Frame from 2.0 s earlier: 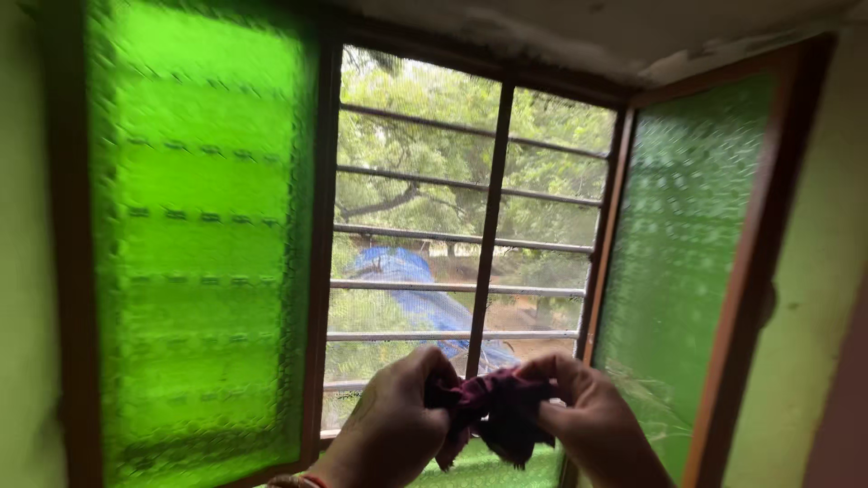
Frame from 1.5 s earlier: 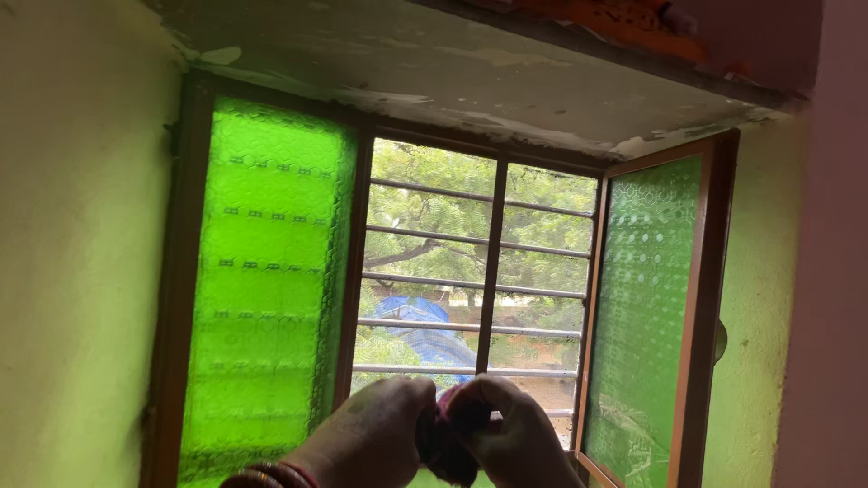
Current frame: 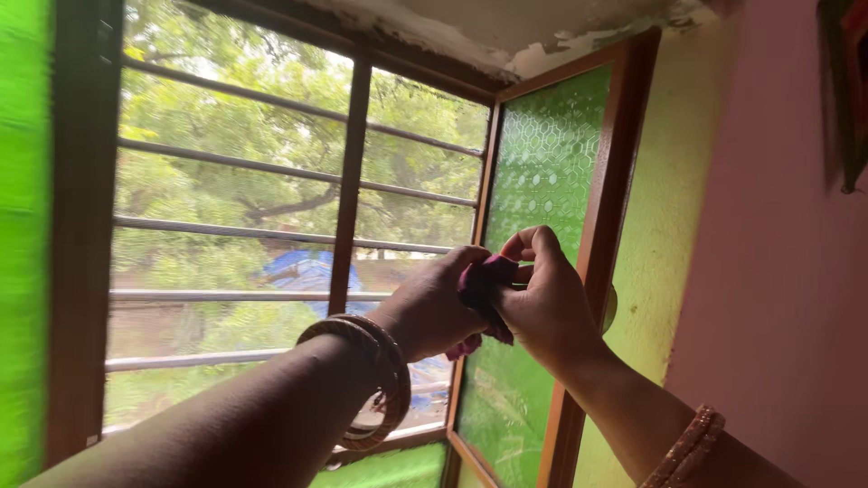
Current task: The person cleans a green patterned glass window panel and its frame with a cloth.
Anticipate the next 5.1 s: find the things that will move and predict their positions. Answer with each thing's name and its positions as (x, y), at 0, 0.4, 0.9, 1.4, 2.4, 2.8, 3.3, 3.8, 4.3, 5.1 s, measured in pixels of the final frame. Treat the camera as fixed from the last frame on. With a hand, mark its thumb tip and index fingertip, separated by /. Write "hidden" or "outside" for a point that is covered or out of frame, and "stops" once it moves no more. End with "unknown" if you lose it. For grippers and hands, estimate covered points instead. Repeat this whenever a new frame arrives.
purple cloth: (484, 296) (518, 236) (558, 197) (542, 196) (515, 218) (495, 268) (588, 188) (544, 156) (581, 154) (511, 251)
green patterned glass window panel with brown frame: (542, 271) (542, 271) (544, 259) (562, 259) (563, 260) (552, 256) (563, 267) (568, 252) (558, 258) (564, 262)
left hand: (500, 319)/(505, 273) (507, 239)/(509, 231) (600, 231)/(579, 186) (570, 232)/(567, 195) (547, 240)/(533, 207) (527, 281)/(507, 252) (617, 226)/(611, 178) (577, 190)/(564, 150) (612, 198)/(603, 152) (551, 270)/(526, 237)
right hand: (472, 279)/(507, 255) (580, 239)/(623, 197) (595, 234)/(592, 215) (604, 250)/(610, 237) (615, 250)/(625, 244) (607, 246)/(613, 240) (620, 262)/(616, 245) (616, 264)/(622, 248) (617, 257)/(617, 244) (615, 258)/(628, 252)

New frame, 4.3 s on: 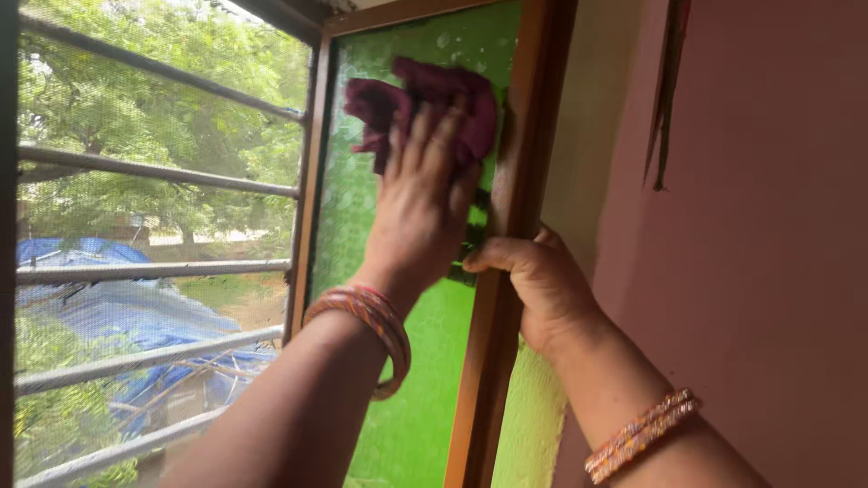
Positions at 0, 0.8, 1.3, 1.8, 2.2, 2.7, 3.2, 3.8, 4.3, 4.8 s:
purple cloth: (423, 111) (340, 256) (429, 212) (334, 243) (446, 157) (369, 119) (380, 256) (510, 59) (456, 37) (422, 23)
green patterned glass window panel with brown frame: (404, 264) (413, 270) (413, 270) (402, 258) (414, 265) (414, 261) (406, 267) (414, 277) (430, 244) (437, 231)
left hand: (469, 176)/(453, 109) (399, 278)/(360, 234) (467, 274)/(458, 207) (389, 272)/(354, 224) (479, 218)/(474, 148) (422, 161)/(393, 112) (418, 310)/(409, 249) (543, 136)/(539, 55) unknown
right hand: (480, 258)/(479, 239) (478, 260)/(493, 249) (489, 259)/(482, 237) (475, 258)/(487, 251) (489, 265)/(483, 238) (481, 266)/(486, 250) (485, 264)/(493, 253) (486, 277)/(488, 252) (501, 265)/(509, 258) (507, 254)/(514, 241)

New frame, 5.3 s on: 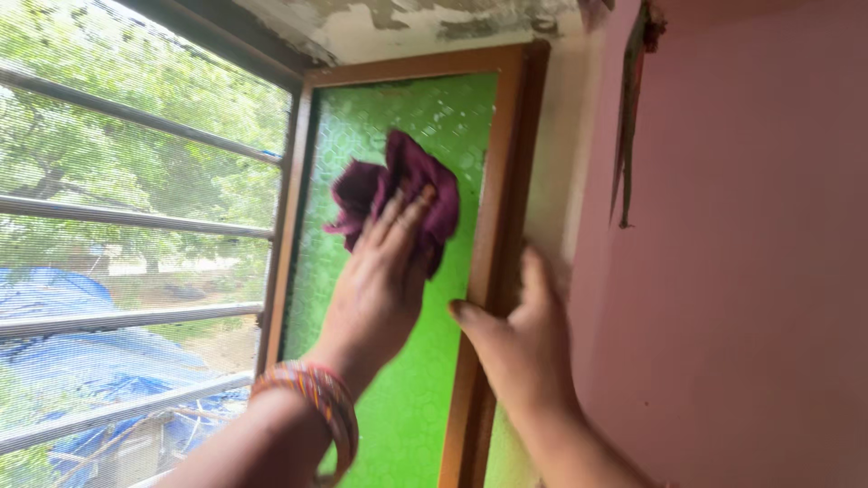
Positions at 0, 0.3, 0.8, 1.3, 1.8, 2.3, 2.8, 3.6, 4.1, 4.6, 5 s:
purple cloth: (397, 199) (424, 217) (526, 82) (513, 248) (479, 270) (446, 122) (363, 307) (312, 286) (339, 325) (361, 314) (366, 335)
green patterned glass window panel with brown frame: (387, 305) (359, 321) (370, 313) (376, 308) (382, 320) (375, 313) stops
left hand: (428, 244)/(428, 190) (408, 234)/(411, 215) (475, 298)/(446, 265) (444, 314)/(463, 278) (421, 307)/(445, 278) (316, 320)/(312, 286) (292, 340)/(251, 295) (246, 345)/(246, 333) (321, 290)/(336, 272) (360, 273)/(338, 263) (335, 261)/(324, 245)
right hand: (457, 299)/(499, 240) (413, 299)/(422, 210) (507, 137)/(537, 59) (480, 334)/(484, 261) (452, 370)/(426, 295) (397, 208)/(379, 149) (356, 393)/(320, 358) (310, 357)/(271, 325) (333, 301)/(334, 270) (434, 291)/(513, 225) (426, 312)/(442, 292)

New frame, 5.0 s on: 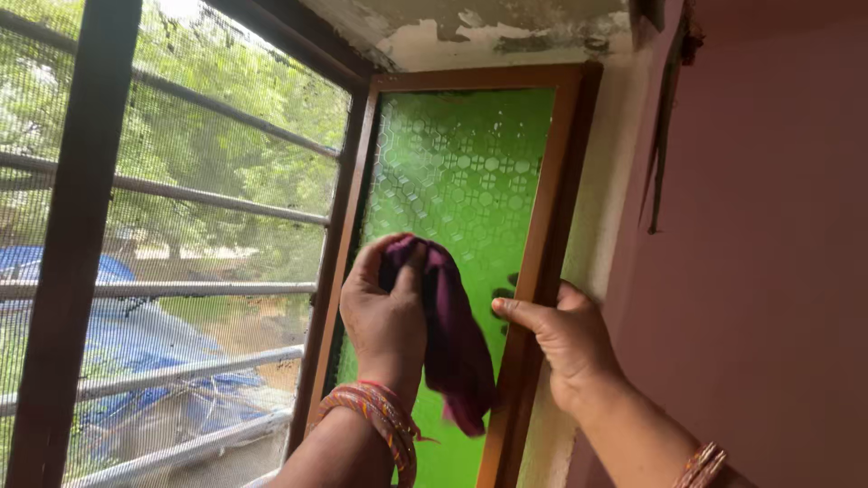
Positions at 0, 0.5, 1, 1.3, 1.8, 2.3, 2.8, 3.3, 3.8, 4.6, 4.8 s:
purple cloth: (445, 323) (458, 264) (359, 337) (440, 286) (405, 314) (312, 343) (105, 249) hidden outside outside outside
green patterned glass window panel with brown frame: (445, 305) (431, 299) (428, 292) (432, 292) (430, 288) (439, 276) outside stops
left hand: (419, 253)/(409, 238) (493, 280)/(493, 243) (406, 334)/(379, 292) (473, 321)/(463, 268) (415, 283)/(398, 250) (315, 305)/(310, 277) outside unknown
right hand: (498, 304)/(508, 288) (509, 312)/(498, 288) (505, 310)/(508, 306) (507, 307)/(503, 305) (508, 302)/(501, 306) (505, 288)/(513, 268) (81, 274)/(186, 150) outside outside outside outside

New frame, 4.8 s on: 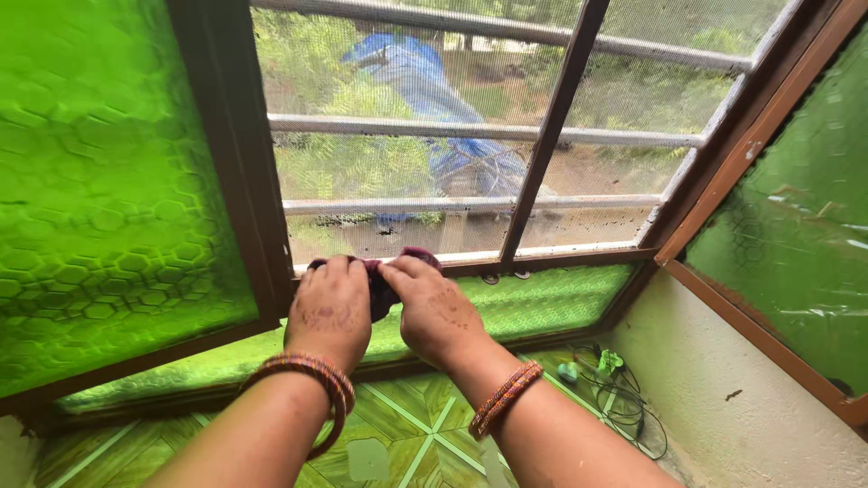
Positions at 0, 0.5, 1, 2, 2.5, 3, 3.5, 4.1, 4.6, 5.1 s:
purple cloth: (378, 281) (441, 267) (436, 285) (375, 267) (392, 276) (392, 277) (390, 279) (396, 282) (408, 290) (373, 291)
left hand: (357, 292)/(358, 279) (429, 282)/(428, 273) (413, 290)/(414, 279) (347, 290)/(344, 294) (350, 295)/(346, 291) (347, 297)/(344, 295) (347, 298)/(345, 294) (355, 286)/(355, 294) (369, 293)/(370, 298) (341, 284)/(338, 281)
right hand: (413, 299)/(384, 266) (473, 286)/(457, 265) (465, 305)/(450, 271) (374, 289)/(364, 274) (430, 278)/(419, 263) (431, 279)/(420, 268) (432, 279)/(420, 272) (428, 284)/(429, 283) (440, 282)/(439, 283) (408, 279)/(398, 280)

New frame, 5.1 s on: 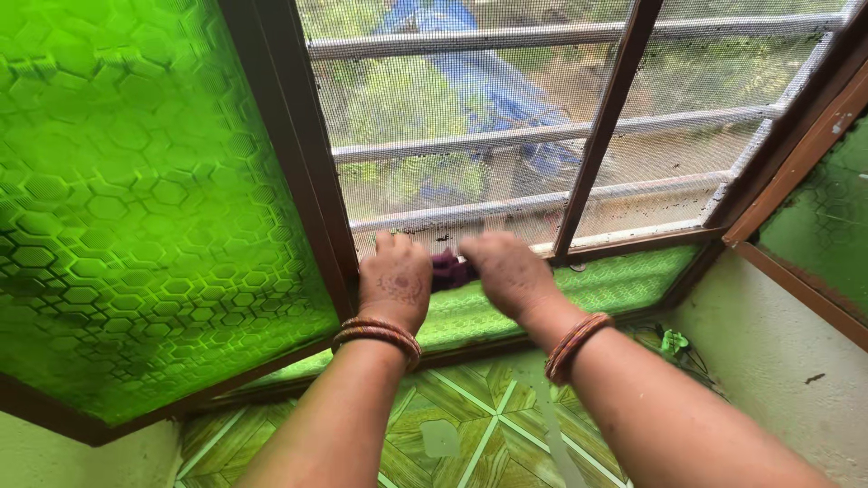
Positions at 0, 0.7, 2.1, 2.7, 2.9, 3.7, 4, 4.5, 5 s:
purple cloth: (448, 271) (491, 264) (478, 262) (469, 273) (479, 268) (467, 268) (462, 283) (213, 41) (172, 137)
left hand: (417, 266)/(413, 264) (464, 278)/(468, 275) (433, 277)/(435, 281) (435, 279)/(433, 282) (451, 281)/(450, 279) (444, 290)/(440, 285) (444, 296)/(444, 296) (215, 163)/(199, 86) (114, 258)/(98, 178)
right hand: (481, 258)/(470, 259) (523, 267)/(520, 265) (538, 269)/(525, 257) (501, 269)/(483, 258) (517, 277)/(496, 259) (484, 288)/(473, 271) (478, 289)/(468, 272) (331, 136)/(292, 54) (211, 260)/(121, 127)

